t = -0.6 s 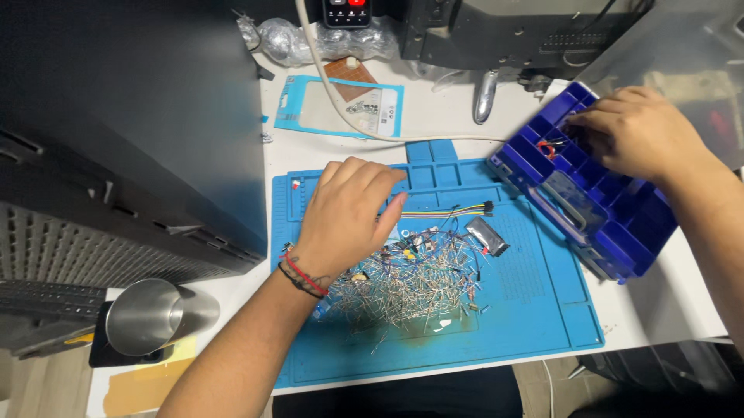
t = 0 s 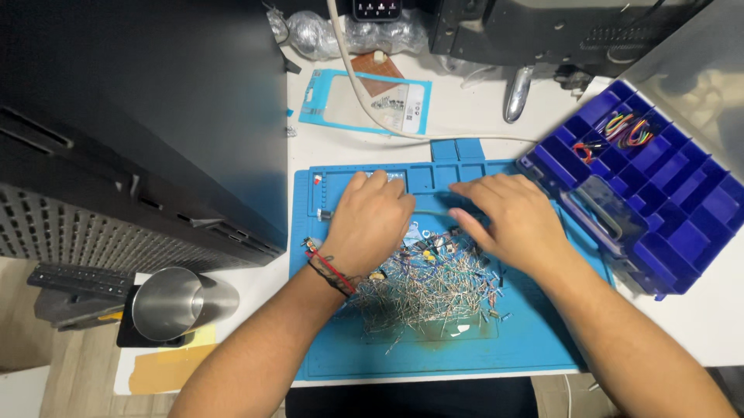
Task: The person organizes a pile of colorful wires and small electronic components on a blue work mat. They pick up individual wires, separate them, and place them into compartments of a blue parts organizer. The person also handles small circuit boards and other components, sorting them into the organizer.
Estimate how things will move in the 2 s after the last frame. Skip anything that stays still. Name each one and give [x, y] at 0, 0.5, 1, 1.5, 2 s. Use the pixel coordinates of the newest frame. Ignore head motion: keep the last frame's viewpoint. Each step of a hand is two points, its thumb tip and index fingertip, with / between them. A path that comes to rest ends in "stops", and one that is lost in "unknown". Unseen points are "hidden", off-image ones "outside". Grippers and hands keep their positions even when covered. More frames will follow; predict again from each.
multicolored ribbon of jumper wires: [438, 192] [424, 170] [400, 198] [405, 195] [465, 239]
left hand: [405, 208]/[403, 209] [410, 178]/[402, 175] [430, 201]/[399, 199] [421, 204]/[412, 182] [467, 249]/[468, 209]
right hand: [454, 210]/[455, 191] [455, 215]/[465, 204] [437, 230]/[424, 203] [456, 249]/[461, 217] [482, 250]/[484, 243]

